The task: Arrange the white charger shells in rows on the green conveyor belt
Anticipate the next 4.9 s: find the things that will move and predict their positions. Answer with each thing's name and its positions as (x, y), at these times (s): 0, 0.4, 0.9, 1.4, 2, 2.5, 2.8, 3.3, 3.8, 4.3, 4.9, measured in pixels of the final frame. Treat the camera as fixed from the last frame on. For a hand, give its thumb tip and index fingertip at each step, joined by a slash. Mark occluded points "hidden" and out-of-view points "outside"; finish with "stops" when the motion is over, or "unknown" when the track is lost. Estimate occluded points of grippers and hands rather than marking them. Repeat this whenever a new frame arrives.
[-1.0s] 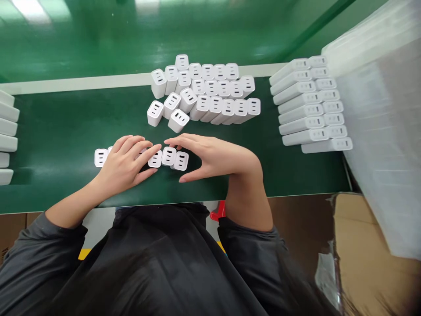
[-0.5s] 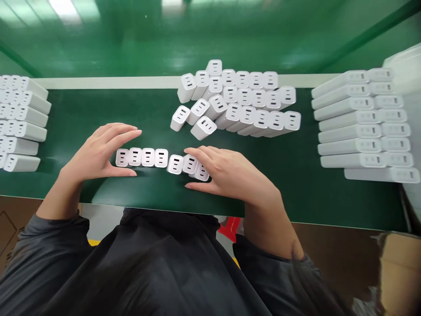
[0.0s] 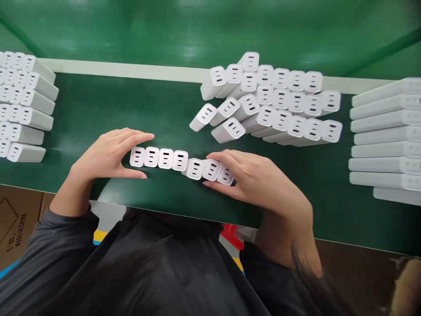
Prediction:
white charger shell: (137, 157) (137, 157) (139, 160) (140, 161) (141, 163) (144, 164) (141, 162) stops
white charger shell: (151, 157) (151, 157) (151, 157) (151, 158) (153, 160) (157, 162) (157, 160) (157, 160) (155, 167) (179, 197) (179, 195)
white charger shell: (180, 161) (180, 161) (180, 161) (180, 161) (180, 161) (191, 153) stops
white charger shell: (195, 169) (195, 169) (195, 169) (194, 168) (199, 154) (207, 155) stops
white charger shell: (211, 169) (214, 169) (204, 191) (199, 198) (198, 198) (198, 198) (198, 198) (198, 198) (198, 198) (198, 198) (194, 200)
white charger shell: (226, 175) (229, 173) (226, 192) (221, 189) (215, 186) (215, 186) (215, 186) (215, 186) (215, 186) (215, 186) (209, 193)
left hand: (148, 176)/(153, 137) (149, 176)/(157, 140) (156, 174)/(164, 143) (156, 174)/(167, 148) (158, 169)/(167, 149) (163, 171)/(172, 149) (160, 178)/(170, 146) (158, 177)/(165, 141) (155, 176)/(167, 152) (178, 206)/(183, 193) (169, 210)/(177, 194)
right hand: (206, 178)/(209, 161) (211, 175)/(212, 161) (205, 197)/(202, 181) (198, 209)/(191, 186) (193, 195)/(188, 166) (196, 190)/(188, 163) (195, 193)/(186, 167) (195, 189)/(187, 165) (195, 190)/(188, 166) (222, 197)/(215, 172) (200, 206)/(188, 180)

